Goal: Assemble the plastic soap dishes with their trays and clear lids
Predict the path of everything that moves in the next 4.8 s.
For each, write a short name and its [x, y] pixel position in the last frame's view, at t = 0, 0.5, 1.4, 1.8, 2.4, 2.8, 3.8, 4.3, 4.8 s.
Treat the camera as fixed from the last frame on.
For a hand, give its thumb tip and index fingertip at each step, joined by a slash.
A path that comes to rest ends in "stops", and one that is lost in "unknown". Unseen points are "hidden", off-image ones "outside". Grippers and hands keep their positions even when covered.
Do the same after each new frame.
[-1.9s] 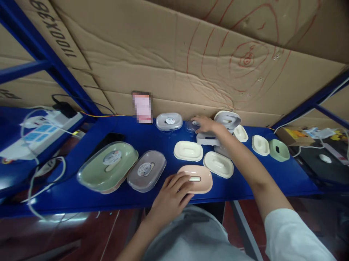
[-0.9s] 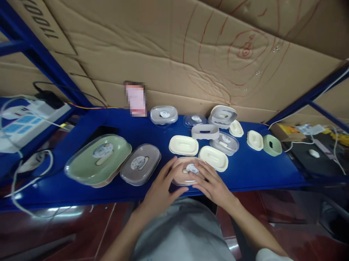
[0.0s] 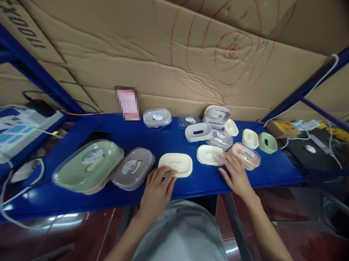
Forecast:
cream tray: [176, 165] [164, 151] [164, 151] [164, 151] [164, 151] [164, 151] [164, 151] [180, 169] [180, 172]
grey soap dish: [198, 132] [206, 143] [197, 177] [188, 172] [190, 174] [204, 173] [189, 124] stops
clear lid with sticker: [190, 121] [190, 121] [190, 121] [185, 130] [191, 172] [205, 171] [189, 122] stops
clear lid with sticker: hidden hidden hidden [184, 136] [184, 136] [184, 136] [184, 170] [211, 162] [208, 157]
left hand: [173, 178]/[178, 172] [200, 175]/[207, 167] [186, 191]/[192, 186] [181, 185]/[183, 179] [183, 185]/[182, 165] [187, 172]/[189, 157] [184, 189]/[192, 174] [186, 187]/[194, 178] [178, 185]/[185, 180]
right hand: [224, 168]/[222, 155] [210, 153]/[205, 148] [192, 135]/[190, 124] [186, 134]/[189, 123] [194, 188]/[190, 172] [207, 185]/[206, 172] [187, 163]/[180, 150] [213, 173]/[210, 159] [245, 137]/[247, 139]

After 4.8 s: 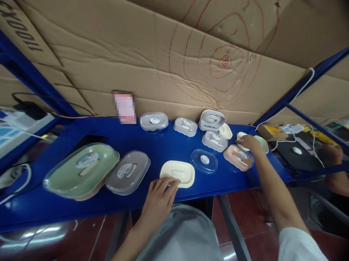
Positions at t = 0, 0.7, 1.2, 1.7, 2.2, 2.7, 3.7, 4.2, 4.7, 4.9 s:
cream tray: [177, 174] [167, 159] [168, 172] [167, 170] [171, 178] [166, 184] hidden hidden hidden hidden
clear lid with sticker: [204, 161] [204, 161] [204, 161] [204, 161] [204, 161] [204, 161] [205, 156] [202, 157] [171, 181] [168, 180]
cream tray: [243, 140] [199, 182] [180, 157] stops
small green soap dish: [261, 144] [261, 144] [260, 144] [250, 147] [185, 191] [200, 179] [173, 182] [171, 181] [170, 182] [168, 182]
left hand: [175, 188]/[182, 183] [167, 179]/[172, 173] [169, 187]/[174, 182] [165, 189]/[169, 183] [169, 196]/[175, 192] [163, 204]/[171, 198] [170, 198]/[172, 187] [169, 198]/[171, 189] [169, 199]/[164, 179] [168, 198]/[162, 176]
right hand: [238, 140]/[241, 141] [213, 197]/[201, 188] [251, 143]/[254, 145] [254, 168]/[254, 161] [197, 202]/[188, 201] [215, 197]/[208, 192] [194, 167]/[187, 158] [199, 168]/[199, 153] [181, 200]/[173, 188] [183, 196]/[169, 190]

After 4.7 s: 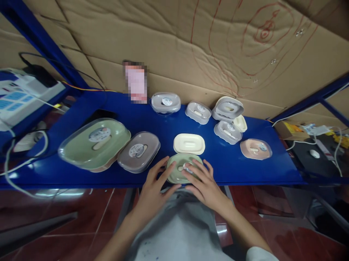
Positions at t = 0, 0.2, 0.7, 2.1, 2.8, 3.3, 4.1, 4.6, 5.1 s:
clear lid with sticker: [186, 167] [183, 167] [182, 167] [214, 170] [271, 146] [277, 139] stops
cream tray: [189, 144] [189, 144] [189, 144] [189, 144] [188, 150] [187, 151] [182, 150] [179, 143] [179, 140]
small green soap dish: [185, 169] [182, 168] [181, 168] [212, 171] [271, 147] [275, 141] stops
cream tray: [240, 123] [240, 123] [240, 123] [240, 123] [240, 123] [241, 121] [210, 145] stops
grey soap dish: [229, 108] [229, 108] [229, 108] [229, 108] [229, 108] [229, 108] [224, 106] [218, 122] [212, 140]
left hand: [177, 183]/[175, 163] [177, 182]/[173, 160] [176, 181]/[173, 160] [184, 181]/[187, 159] [182, 170]/[184, 157] [181, 168]/[183, 158] [178, 166]/[183, 156] [180, 159]/[180, 144] [193, 167]/[196, 156]
right hand: [189, 185]/[182, 173] [190, 182]/[178, 174] [186, 186]/[178, 177] [206, 186]/[205, 170] [258, 154]/[259, 144] [241, 128]/[240, 128] [233, 106]/[233, 101] unknown

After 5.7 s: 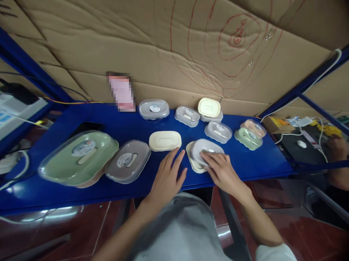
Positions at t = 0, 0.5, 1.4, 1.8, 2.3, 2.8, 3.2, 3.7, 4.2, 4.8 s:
cream tray: [195, 159] [188, 161] hidden hidden hidden hidden hidden hidden hidden hidden
grey soap dish: [207, 152] [193, 155] [184, 164] [185, 162] [184, 162] [184, 162] [184, 162] [184, 162] [186, 162] [195, 144]
cream tray: [209, 107] [209, 107] [209, 107] [211, 112] [217, 113] [232, 119] stops
clear lid with sticker: hidden hidden hidden hidden [210, 114] [210, 114] [209, 111] [201, 120] [187, 160] [195, 142]
left hand: [184, 169]/[185, 152] [180, 174]/[182, 156] [182, 176]/[183, 174] [181, 176]/[184, 173] [182, 175]/[184, 172] [181, 176]/[184, 172] [181, 176]/[184, 172] [181, 176]/[184, 172] [181, 173]/[175, 153] [174, 162]/[179, 149]
right hand: [206, 166]/[199, 154] [193, 169]/[184, 155] [186, 122]/[186, 112] [209, 116]/[208, 111] [211, 116]/[211, 109] [201, 120]/[204, 114] [202, 112]/[202, 109] [202, 119]/[196, 115] [184, 178]/[175, 166] [199, 154]/[186, 147]

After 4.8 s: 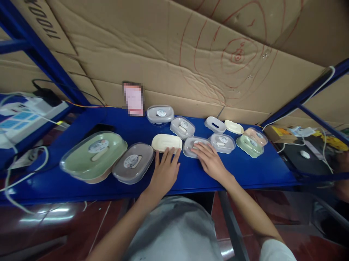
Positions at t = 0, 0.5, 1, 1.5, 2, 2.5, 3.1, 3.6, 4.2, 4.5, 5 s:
cream tray: [167, 144] [183, 170] [184, 171] hidden hidden hidden hidden hidden hidden hidden hidden
cream tray: [234, 127] [234, 127] [234, 127] [234, 127] [234, 127] [227, 123] [206, 124] stops
grey soap dish: [215, 125] [215, 125] [211, 119] [189, 165] [187, 167] [187, 166] [185, 167] [183, 168] [182, 167] stops
clear lid with sticker: [161, 113] [161, 113] [161, 113] [161, 113] [161, 113] [161, 113] [161, 113] [161, 113] [159, 130] [182, 162] [183, 165]
left hand: [178, 164]/[182, 152] [177, 186]/[191, 178] [177, 185]/[181, 178] [175, 183]/[182, 170] [175, 181]/[181, 173] [176, 181]/[181, 172] [177, 181]/[181, 173] [177, 182]/[181, 173] [176, 182]/[180, 173] [176, 181]/[175, 169] [176, 181]/[176, 164]
right hand: [202, 159]/[189, 151] [203, 156]/[195, 146] [212, 127]/[210, 125] [184, 183]/[177, 172] [211, 156]/[205, 149] [224, 126]/[226, 125] [174, 120]/[172, 111] [155, 126]/[153, 118] [160, 140]/[157, 130] [183, 172]/[176, 159] [185, 184]/[180, 168]

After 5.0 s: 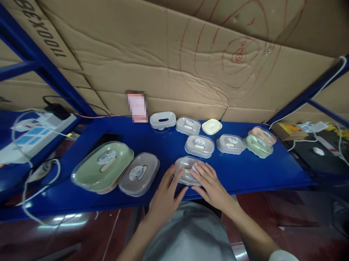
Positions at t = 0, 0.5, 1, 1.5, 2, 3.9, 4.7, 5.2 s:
grey soap dish: [199, 146] [199, 146] [199, 146] [199, 146] [199, 146] hidden [234, 125] [234, 125]
clear lid with sticker: [199, 144] [199, 144] [199, 144] [199, 144] [199, 144] hidden [235, 124] [235, 124]
grey soap dish: [190, 172] [189, 174] [189, 174] [194, 174] [193, 175] [195, 160] [196, 163] [184, 159]
clear lid with sticker: [190, 170] [189, 173] [190, 171] [195, 171] [194, 172] [194, 158] [177, 144] [177, 144]
left hand: [183, 186]/[183, 169] [181, 185]/[180, 168] [182, 186]/[180, 169] [188, 189]/[183, 167] [185, 186]/[182, 167] [193, 169]/[197, 159] [195, 175]/[197, 172] [183, 172]/[189, 167]
right hand: [193, 189]/[187, 173] [189, 189]/[179, 179] [193, 189]/[188, 174] [197, 189]/[193, 170] [199, 191]/[190, 176] unknown

